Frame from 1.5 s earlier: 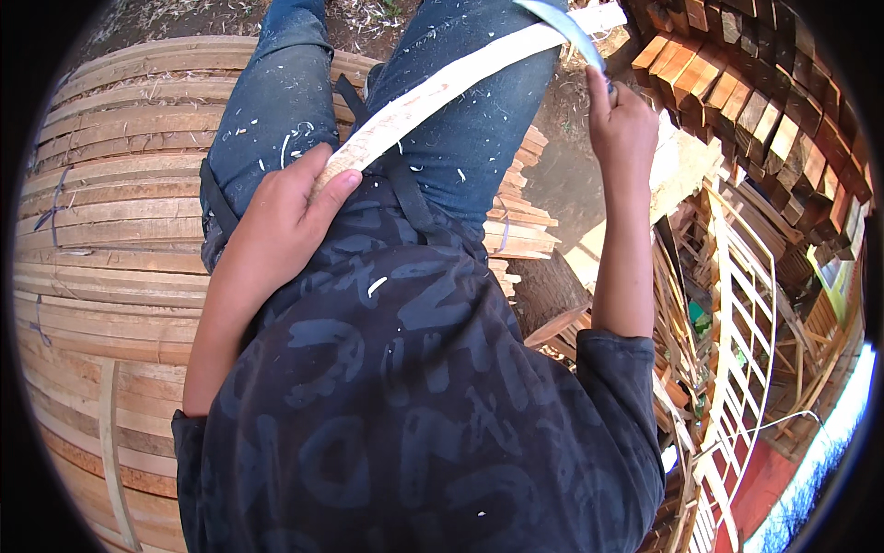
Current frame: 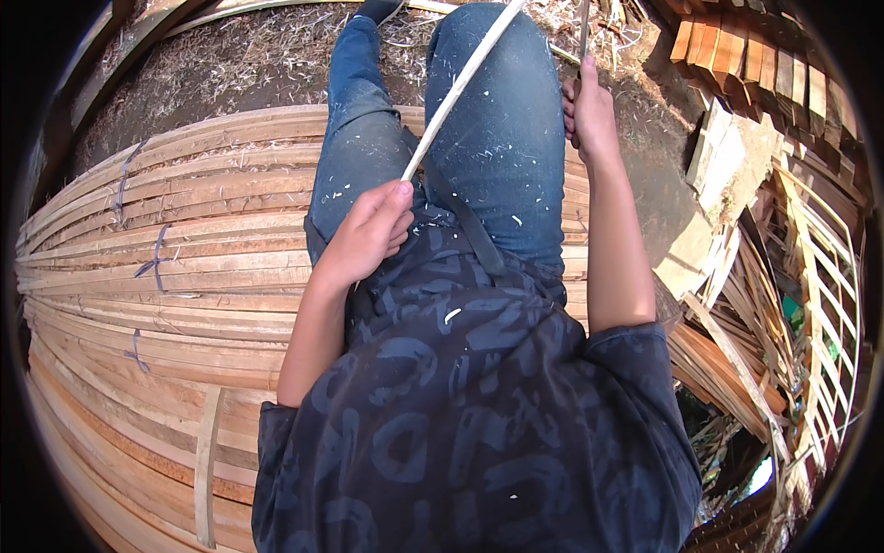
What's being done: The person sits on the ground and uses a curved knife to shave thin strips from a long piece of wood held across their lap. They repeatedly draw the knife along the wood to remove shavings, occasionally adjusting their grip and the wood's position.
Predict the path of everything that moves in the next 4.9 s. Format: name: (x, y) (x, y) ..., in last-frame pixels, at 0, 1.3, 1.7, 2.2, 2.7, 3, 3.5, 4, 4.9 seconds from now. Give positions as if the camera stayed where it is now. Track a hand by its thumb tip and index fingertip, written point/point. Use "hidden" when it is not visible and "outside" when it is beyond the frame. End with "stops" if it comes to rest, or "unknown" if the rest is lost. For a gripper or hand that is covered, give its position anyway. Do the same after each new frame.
long pale wood strip: (463, 80) (558, 133) (550, 131) (536, 122) (535, 126) (541, 123) (551, 125) (548, 130) (545, 135)
curved knife: (584, 30) (670, 96) (736, 97) (597, 81) (644, 62) (678, 48) (624, 100) (604, 95) (750, 115)
left hand: (405, 180)/(398, 220) (478, 224)/(455, 241) (454, 237)/(440, 253) (456, 220)/(440, 257) (461, 221)/(448, 257) (462, 222)/(447, 258) (465, 223)/(448, 246) (473, 229)/(449, 240) (466, 231)/(445, 251)
right hand: (584, 58)/(571, 98) (666, 115)/(677, 147) (734, 124)/(727, 166) (611, 112)/(640, 144) (643, 84)/(676, 117) (686, 72)/(699, 106) (632, 133)/(650, 172) (614, 123)/(649, 154) (746, 140)/(737, 178)

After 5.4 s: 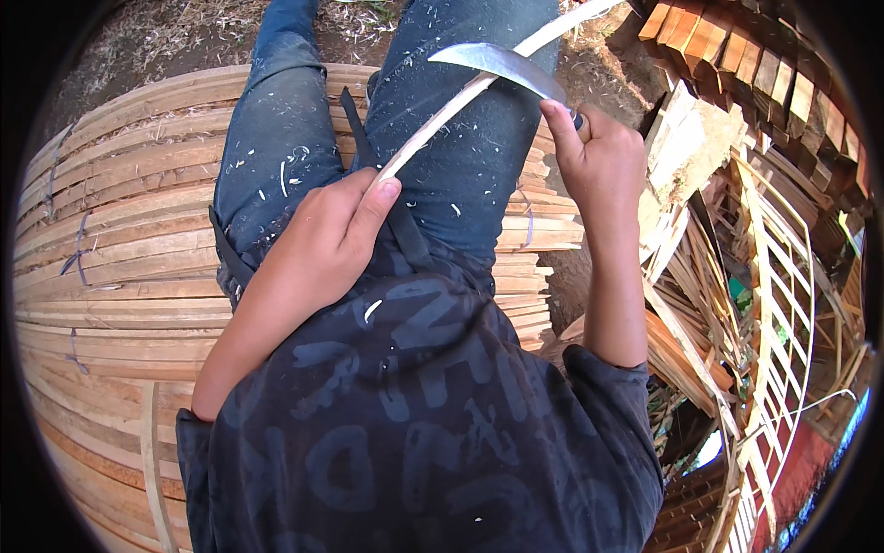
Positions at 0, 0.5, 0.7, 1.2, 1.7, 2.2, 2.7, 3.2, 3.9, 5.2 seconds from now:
long pale wood strip: (479, 84) (490, 80) (494, 77) (506, 70) (498, 66) (506, 83) (508, 86) (501, 84) (465, 92) (488, 54)
curved knife: (524, 73) (613, 31) (647, 28) (632, 61) (623, 15) (712, 41) (585, 70) (603, 52) (746, 176) (487, 108)
left hand: (390, 177)/(370, 210) (397, 186)/(370, 217) (395, 189)/(371, 217) (366, 179)/(351, 228) (370, 180)/(356, 233) (366, 196)/(345, 242) (377, 199)/(350, 206) (385, 200)/(354, 206) (349, 225)/(325, 229) (369, 151)/(342, 167)
right hand: (537, 104)/(580, 145) (614, 60)/(639, 97) (656, 56)/(662, 99) (631, 97)/(630, 145) (624, 39)/(644, 80) (711, 63)/(706, 97) (602, 102)/(621, 152) (604, 73)/(631, 112) (742, 185)/(719, 203) (499, 184)/(520, 166)

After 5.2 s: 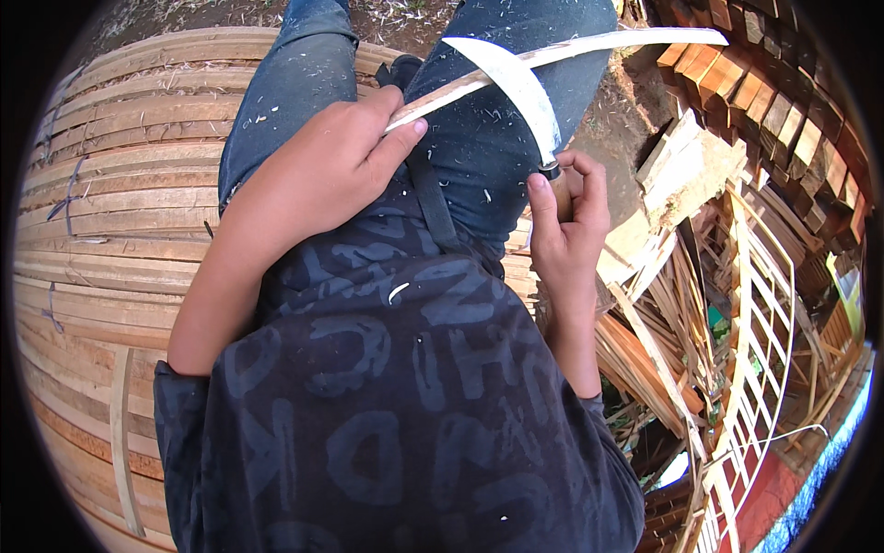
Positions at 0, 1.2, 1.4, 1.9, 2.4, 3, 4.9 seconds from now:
long pale wood strip: (552, 53) (554, 68) (552, 73) (554, 76) (554, 76) (557, 71) (550, 51)
curved knife: (532, 104) (541, 93) (612, 80) (605, 82) (596, 76) (522, 109) (528, 98)
left hand: (418, 121)/(382, 134) (433, 153)/(406, 177) (433, 155)/(405, 181) (426, 160)/(402, 177) (427, 158)/(404, 174) (455, 150)/(425, 178) (448, 140)/(416, 131)
right hand: (533, 178)/(554, 165) (552, 132)/(576, 165) (614, 116)/(629, 160) (608, 117)/(626, 168) (604, 113)/(632, 163) (537, 143)/(571, 178) (541, 134)/(576, 171)

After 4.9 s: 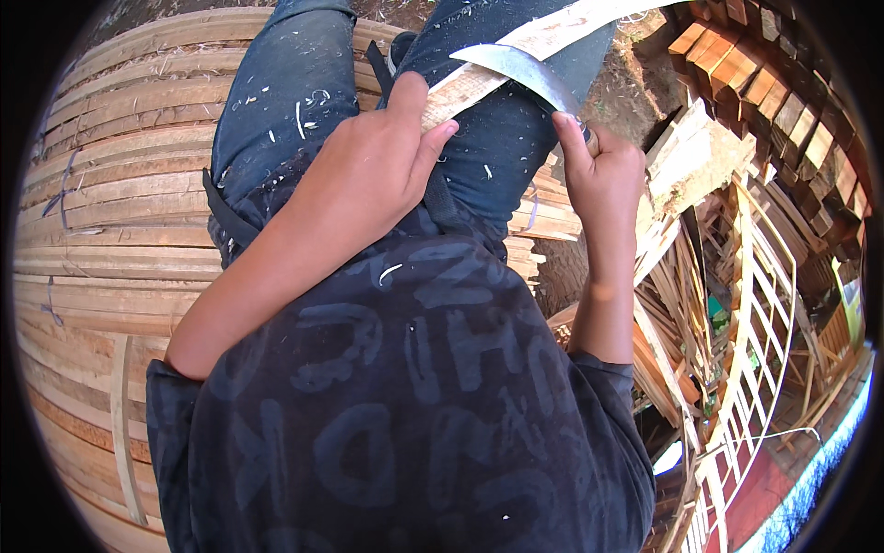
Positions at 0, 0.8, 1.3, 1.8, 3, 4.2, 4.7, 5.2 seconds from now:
long pale wood strip: (559, 29) (561, 34) (550, 47) (545, 40) (556, 50) (563, 52) (566, 47) (590, 52)
curved knife: (535, 77) (517, 83) (746, 117) (546, 90) (601, 64) (658, 48) (729, 75) (712, 79)
left hand: (447, 122)/(412, 111) (461, 125)/(430, 102) (447, 142)/(412, 139) (462, 127)/(444, 155) (460, 131)/(425, 156) (458, 127)/(431, 161) (453, 131)/(434, 160) (440, 134)/(428, 171)
right hand: (548, 116)/(583, 156) (535, 121)/(573, 161) (730, 143)/(711, 192) (558, 125)/(592, 162) (602, 99)/(626, 152) (641, 73)/(655, 121) (717, 105)/(702, 151) (712, 113)/(689, 159)

